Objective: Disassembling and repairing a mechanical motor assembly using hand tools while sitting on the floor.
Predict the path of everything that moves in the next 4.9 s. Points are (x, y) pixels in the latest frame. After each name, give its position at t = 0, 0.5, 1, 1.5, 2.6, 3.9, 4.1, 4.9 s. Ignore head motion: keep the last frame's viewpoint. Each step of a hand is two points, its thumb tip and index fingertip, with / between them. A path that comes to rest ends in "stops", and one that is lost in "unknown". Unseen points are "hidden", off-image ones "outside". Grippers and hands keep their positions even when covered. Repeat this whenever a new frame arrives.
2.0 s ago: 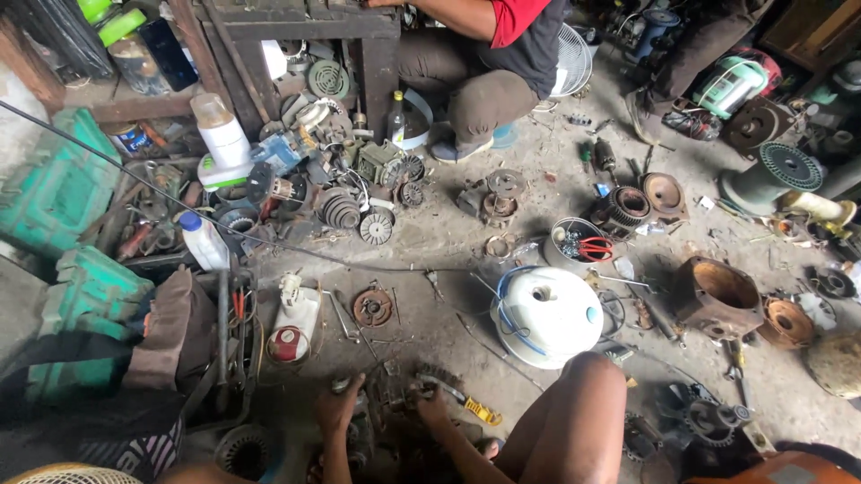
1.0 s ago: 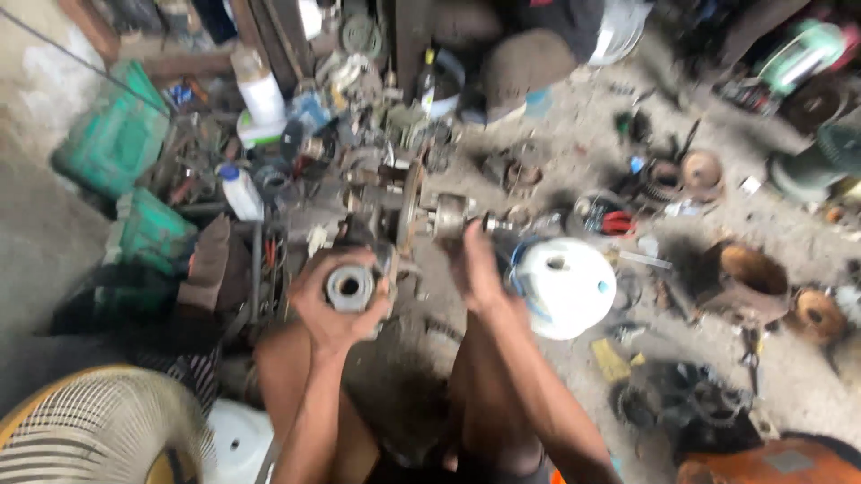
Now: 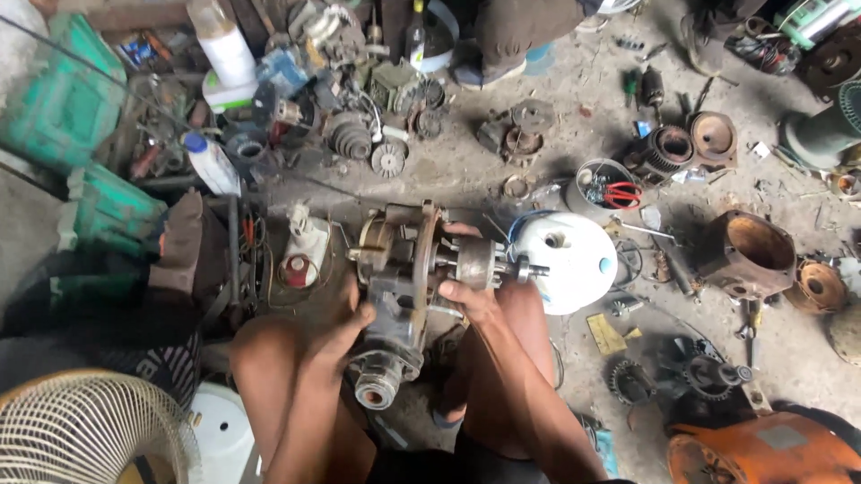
rusty pump motor assembly with rotor shaft: (422, 266) (426, 264) (404, 268) (405, 270) (406, 259) stops
left hand: (354, 316)/(375, 266) (432, 301)/(362, 242) (369, 306)/(363, 276) (367, 286)/(353, 238) (367, 268)/(358, 249) (369, 278)/(360, 258) (368, 280)/(359, 259) (377, 279)/(350, 236)
right hand: (447, 276)/(449, 229) (454, 257)/(449, 247) (416, 290)/(426, 264) (412, 267)/(415, 234) (425, 263)/(425, 230) (411, 265)/(418, 247) (414, 267)/(422, 248) (421, 260)/(420, 241)

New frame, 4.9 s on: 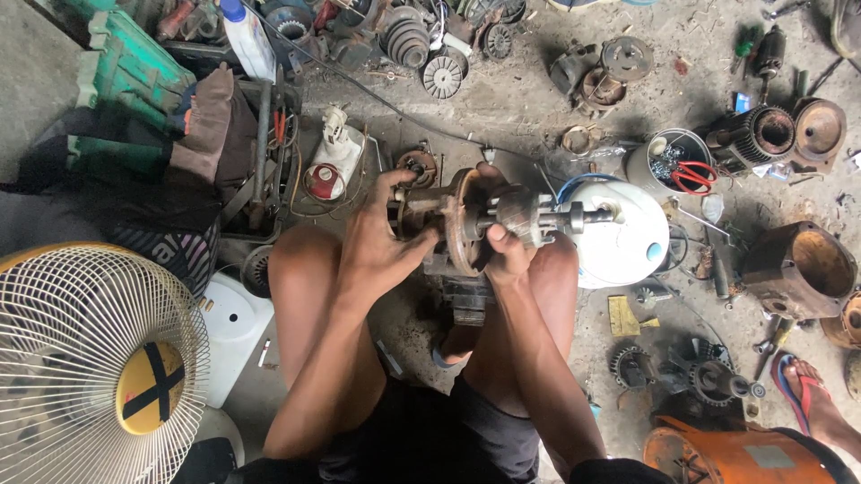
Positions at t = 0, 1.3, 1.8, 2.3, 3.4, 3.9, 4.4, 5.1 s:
rusty pump motor assembly with rotor shaft: (464, 223) (477, 217) (470, 219) (480, 218) (469, 226) (452, 244) (433, 260) (433, 277)
left hand: (431, 237)/(410, 177) (414, 225)/(404, 223) (438, 246)/(432, 237) (433, 234)/(408, 225) (452, 249)/(429, 204) (387, 288)/(408, 267) (421, 283)/(405, 246) (420, 290)/(403, 289)
right hand: (490, 230)/(492, 203) (509, 221)/(513, 196) (489, 226)/(499, 198) (517, 219)/(509, 183) (499, 232)/(498, 199) (490, 249)/(515, 207) (476, 236)/(451, 217) (430, 249)/(435, 260)

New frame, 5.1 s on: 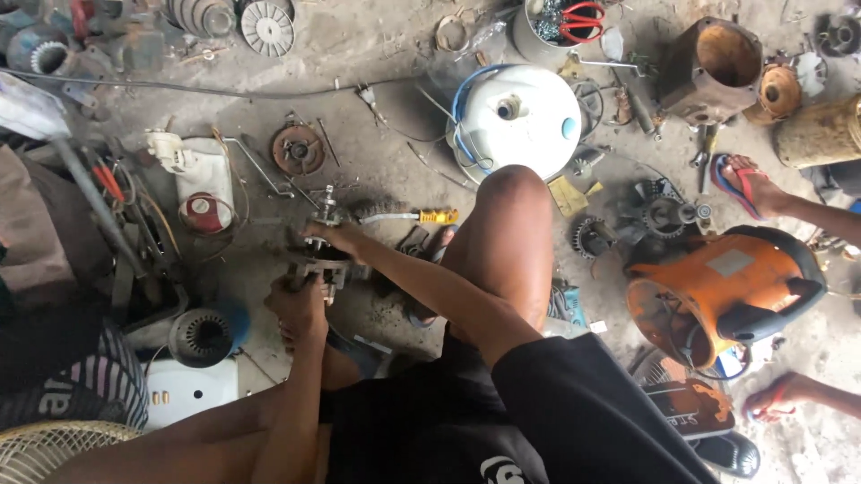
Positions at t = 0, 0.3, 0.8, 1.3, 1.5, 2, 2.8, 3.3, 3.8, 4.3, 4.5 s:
thin metal pick tool: (327, 142) (327, 142) (327, 142) (327, 142) (327, 142) (318, 137) (355, 212) (350, 280) (340, 280) (344, 283) (345, 287)
left hand: (315, 277)/(298, 285) (331, 272)/(302, 258) (331, 272)/(313, 283) (341, 273)/(314, 275) (344, 278)/(305, 263) (339, 274)/(290, 254) (344, 275)/(294, 266) (343, 284)/(304, 273) (344, 290)/(306, 280) (344, 291)/(306, 277) (333, 299)/(303, 277)
right hand: (298, 233)/(322, 233) (287, 226)/(314, 215) (284, 223)/(321, 212) (338, 168)/(339, 162) (325, 153)/(316, 141) (329, 154)/(316, 143) (353, 210)/(362, 214) (354, 273)/(364, 273) (352, 281)/(356, 286) (352, 289)/(360, 286) (359, 288)/(364, 286)

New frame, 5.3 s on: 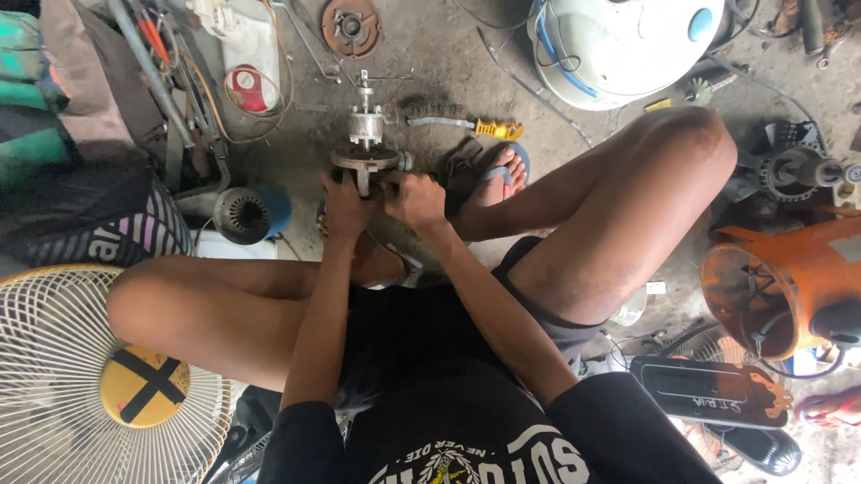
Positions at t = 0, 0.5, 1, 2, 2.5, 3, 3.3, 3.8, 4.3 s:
right hand: (394, 197)/(405, 192) (406, 187)/(410, 191) (412, 185)/(414, 182) (403, 184)/(413, 186) (408, 184)/(421, 179) (397, 181)/(408, 178) (395, 192)/(404, 184) (395, 189)/(407, 186) (410, 183)/(419, 179)

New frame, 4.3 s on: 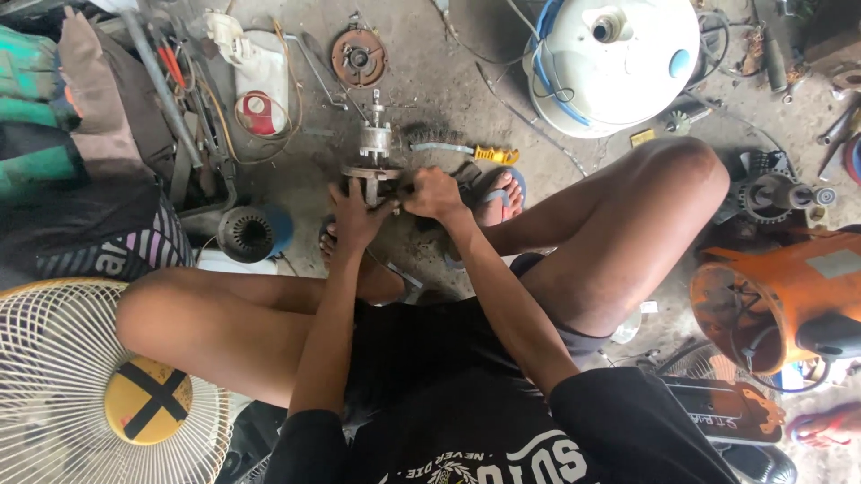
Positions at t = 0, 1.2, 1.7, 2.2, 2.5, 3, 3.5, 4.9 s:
left hand: (395, 202)/(357, 184) (398, 210)/(354, 186) (388, 218)/(356, 183) (397, 203)/(358, 178) (398, 197)/(360, 181) (397, 203)/(362, 184) (399, 205)/(363, 174) (383, 208)/(346, 174)
right hand: (410, 196)/(418, 193) (409, 209)/(411, 213) (418, 206)/(419, 203) (415, 195)/(418, 203) (416, 202)/(425, 211) (416, 199)/(423, 206) (416, 202)/(418, 206) (402, 194)/(415, 206)

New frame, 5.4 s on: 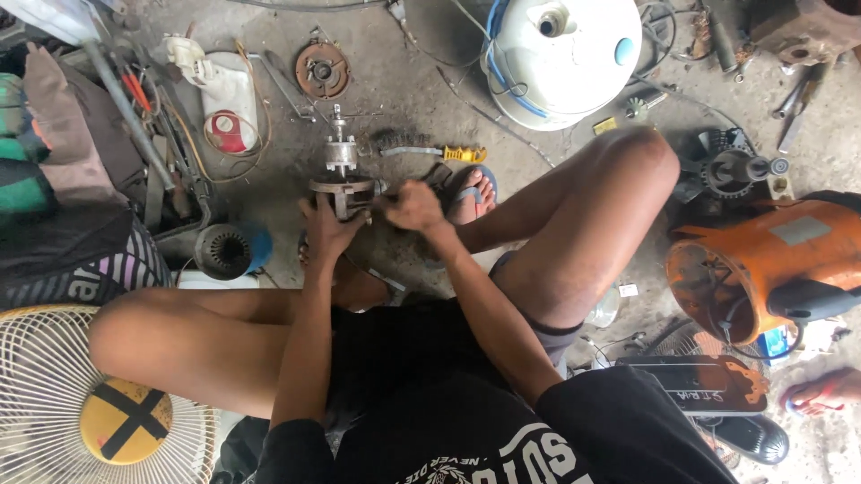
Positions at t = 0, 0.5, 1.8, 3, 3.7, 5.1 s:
rusty pump motor assembly with rotor shaft: (340, 184) (341, 180) (342, 164) (341, 177) (341, 193) (342, 192)
wire brush with yellow handle: (436, 152) (436, 152) (437, 191) (415, 160) (367, 177) (391, 188)
thin metal pick tool: (373, 203) (457, 136) hidden hidden (435, 115) (435, 115)
left hand: (363, 212)/(321, 189) (349, 197)/(318, 194) (335, 176)/(326, 181) (371, 190)/(317, 177) (360, 199)/(319, 187) (357, 204)/(327, 191)
right hand: (383, 202)/(400, 206) (466, 141)/(462, 139) (450, 210)/(461, 194) (420, 185)/(433, 178) (382, 186)/(399, 186) (410, 202)/(429, 204)

